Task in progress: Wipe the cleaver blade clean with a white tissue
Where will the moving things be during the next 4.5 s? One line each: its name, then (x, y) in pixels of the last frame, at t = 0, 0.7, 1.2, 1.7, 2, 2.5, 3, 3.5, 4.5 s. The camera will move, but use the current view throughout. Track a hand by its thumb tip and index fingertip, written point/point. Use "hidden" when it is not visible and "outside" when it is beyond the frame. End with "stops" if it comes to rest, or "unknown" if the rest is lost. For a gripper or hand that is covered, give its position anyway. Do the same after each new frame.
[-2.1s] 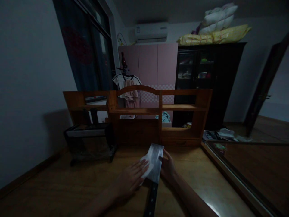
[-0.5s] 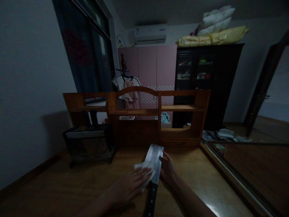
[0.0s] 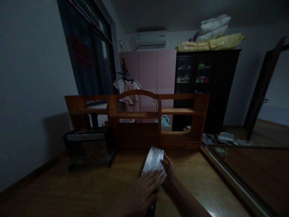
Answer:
white tissue: (157, 174) (152, 170) (155, 173) (148, 169) (151, 168) (149, 165) (155, 170) (152, 168) (151, 168)
left hand: (159, 198)/(165, 177) (153, 189)/(160, 172) (154, 190)/(160, 172) (150, 186)/(157, 172) (151, 181)/(154, 165) (154, 182)/(156, 164) (160, 186)/(161, 165) (158, 187)/(159, 166) (156, 186)/(158, 166)

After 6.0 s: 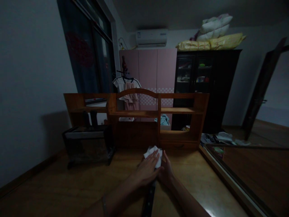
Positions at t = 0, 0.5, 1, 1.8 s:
white tissue: hidden (152, 149) (155, 150) (155, 165)

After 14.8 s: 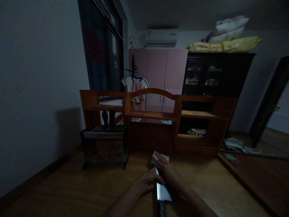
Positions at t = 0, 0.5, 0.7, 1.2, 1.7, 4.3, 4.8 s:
white tissue: (159, 159) (159, 161) (163, 161) (173, 165) (161, 164) stops
left hand: (164, 184)/(167, 167) (162, 182)/(165, 167) (163, 182)/(166, 167) (163, 185)/(168, 167) (163, 184)/(165, 177) unknown
right hand: (159, 168)/(153, 157) (160, 170)/(154, 158) (164, 169)/(158, 158) (171, 169)/(165, 160) (164, 174)/(157, 165) (165, 175)/(159, 162) (164, 173)/(163, 160)

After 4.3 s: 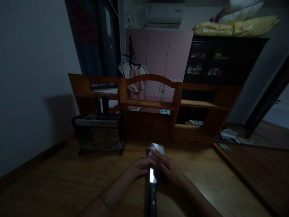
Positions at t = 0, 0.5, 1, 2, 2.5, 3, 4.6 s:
white tissue: (156, 153) (158, 153) (159, 153) (160, 158) (159, 158) hidden hidden
right hand: (159, 162)/(154, 150) (159, 160)/(159, 148) (158, 162)/(157, 148) (161, 168)/(153, 157) (161, 166)/(155, 154) unknown

